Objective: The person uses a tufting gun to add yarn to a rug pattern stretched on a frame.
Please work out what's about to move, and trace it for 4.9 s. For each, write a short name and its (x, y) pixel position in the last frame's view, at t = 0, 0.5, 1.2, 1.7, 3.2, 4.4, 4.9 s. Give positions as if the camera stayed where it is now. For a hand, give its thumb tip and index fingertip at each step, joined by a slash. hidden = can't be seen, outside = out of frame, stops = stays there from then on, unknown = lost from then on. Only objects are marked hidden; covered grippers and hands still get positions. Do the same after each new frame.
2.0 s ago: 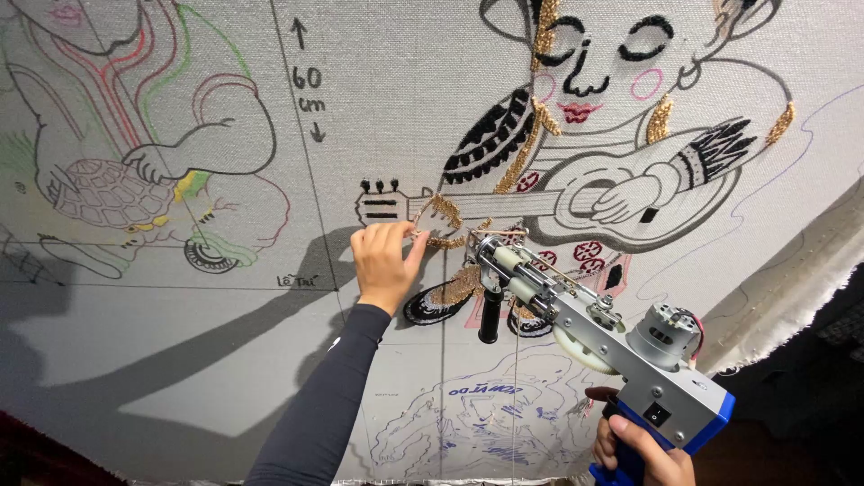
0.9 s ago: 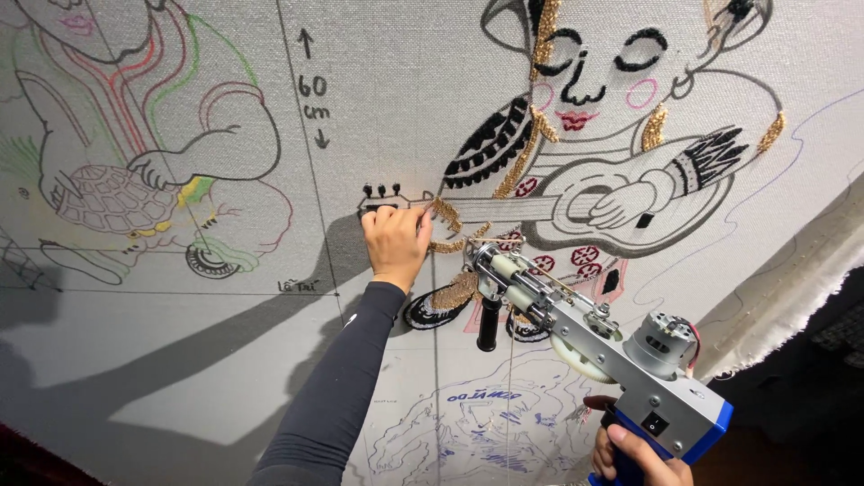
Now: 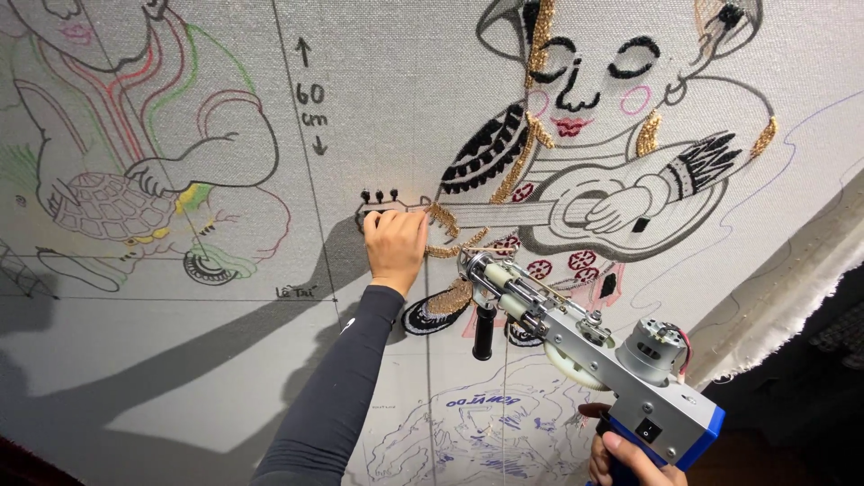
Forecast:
silver and blue tufting gun: (598, 364) (604, 362) (604, 364) (602, 363) (592, 333) (603, 342) (607, 346)
left hand: (426, 218)/(422, 217) (424, 224)/(417, 224) (422, 213)/(415, 210) (423, 238)/(418, 236) (418, 225)/(410, 225) (421, 216)/(412, 210) (419, 210)/(412, 211)
right hand: (607, 437)/(590, 413) (614, 436)/(598, 411) (614, 438)/(598, 412) (612, 437)/(595, 413) (610, 402)/(585, 379) (617, 413)/(595, 391) (622, 418)/(599, 394)

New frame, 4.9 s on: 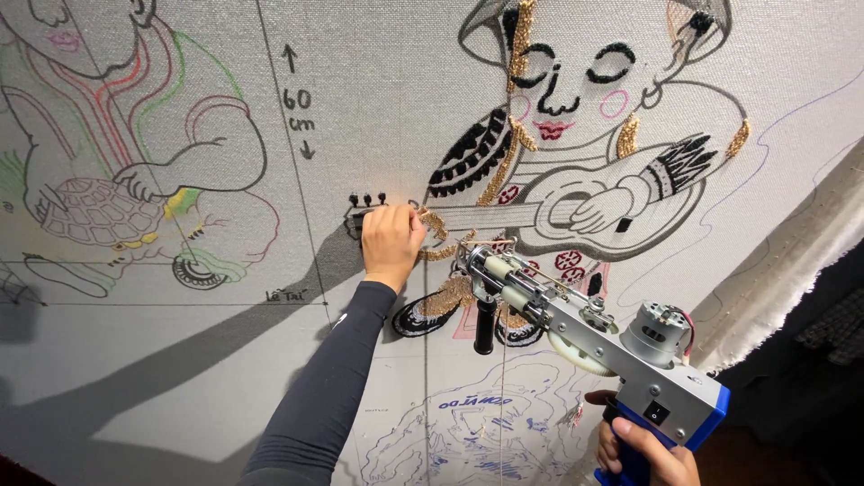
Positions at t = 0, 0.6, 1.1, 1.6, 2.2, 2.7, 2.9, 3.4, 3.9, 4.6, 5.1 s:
left hand: (417, 218)/(410, 219) (418, 221)/(412, 218) (420, 233)/(413, 232) (416, 215)/(410, 217) (422, 235)/(416, 233) (418, 219)/(414, 215) (418, 228)/(413, 227) (415, 216)/(411, 211) (414, 206)/(410, 208) (419, 221)/(409, 215) (417, 210)/(412, 213)

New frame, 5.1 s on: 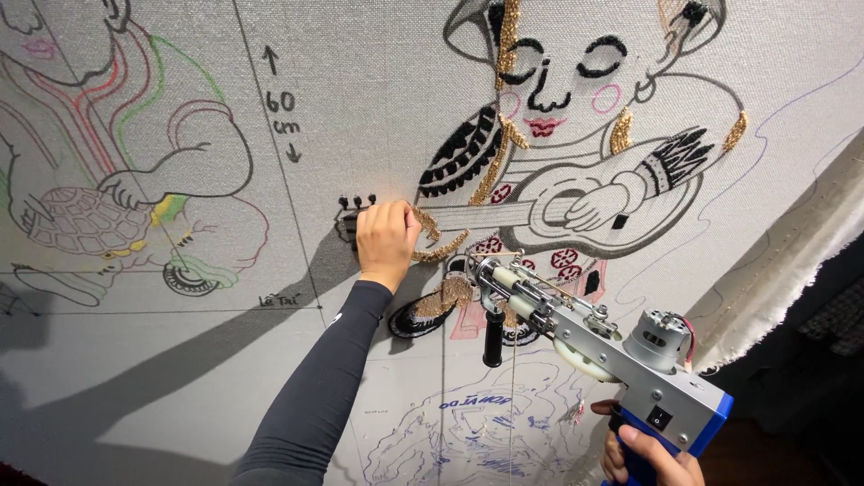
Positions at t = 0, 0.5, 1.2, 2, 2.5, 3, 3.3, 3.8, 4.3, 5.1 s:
silver and blue tufting gun: (605, 358) (601, 359) (605, 363) (578, 349) (545, 345) (537, 342) (541, 344) (557, 340) (376, 301) (333, 333)
tan yarn strand: (513, 402) (513, 402) (513, 402) (513, 402) (513, 402) (513, 402) (513, 402) (513, 402) (574, 452) (506, 426)
left hand: (411, 212)/(406, 215) (418, 242)/(402, 241) (411, 242)/(405, 243) (471, 336)/(465, 304) (463, 323)/(465, 318) (461, 325)/(464, 327) (458, 319)/(463, 312) (462, 313)/(465, 314) (318, 309)/(317, 311) (280, 350)/(279, 358)
right hand: (624, 432)/(602, 409) (620, 430)/(599, 410) (623, 433)/(602, 414) (602, 424)/(574, 400) (561, 408)/(551, 391) (544, 402)/(531, 386) (549, 404)/(536, 387) (565, 373)/(524, 365) outside unknown

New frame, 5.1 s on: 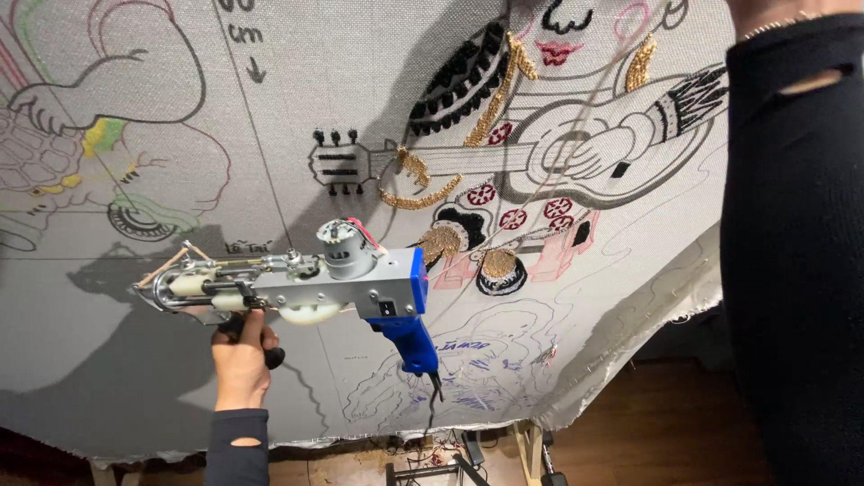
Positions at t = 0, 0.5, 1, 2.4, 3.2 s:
silver and blue tufting gun: (317, 290) (356, 308) (438, 281) (555, 313) (542, 308)
tan yarn strand: (500, 383) (433, 364) stops
left hand: (257, 310)/(257, 319) (291, 320)/(292, 327) (355, 291)/(354, 305) (464, 277)/(469, 276) (458, 272)/(459, 268)

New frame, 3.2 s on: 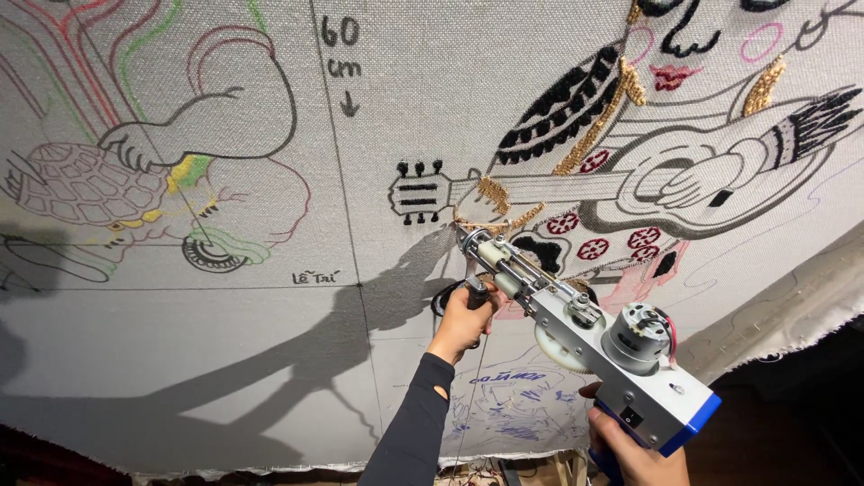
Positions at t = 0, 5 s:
silver and blue tufting gun: (591, 346) (523, 326)
left hand: (498, 301)/(499, 295) (476, 279)/(468, 278)
right hand: (594, 416)/(595, 396) (516, 406)/(536, 385)

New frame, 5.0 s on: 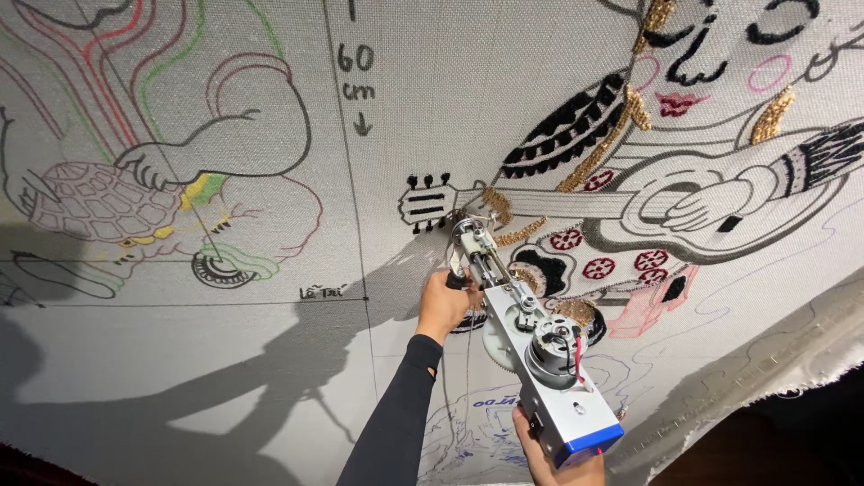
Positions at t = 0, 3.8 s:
silver and blue tufting gun: (527, 337) (560, 357)
left hand: (480, 290)/(472, 288) (497, 310)/(488, 302)

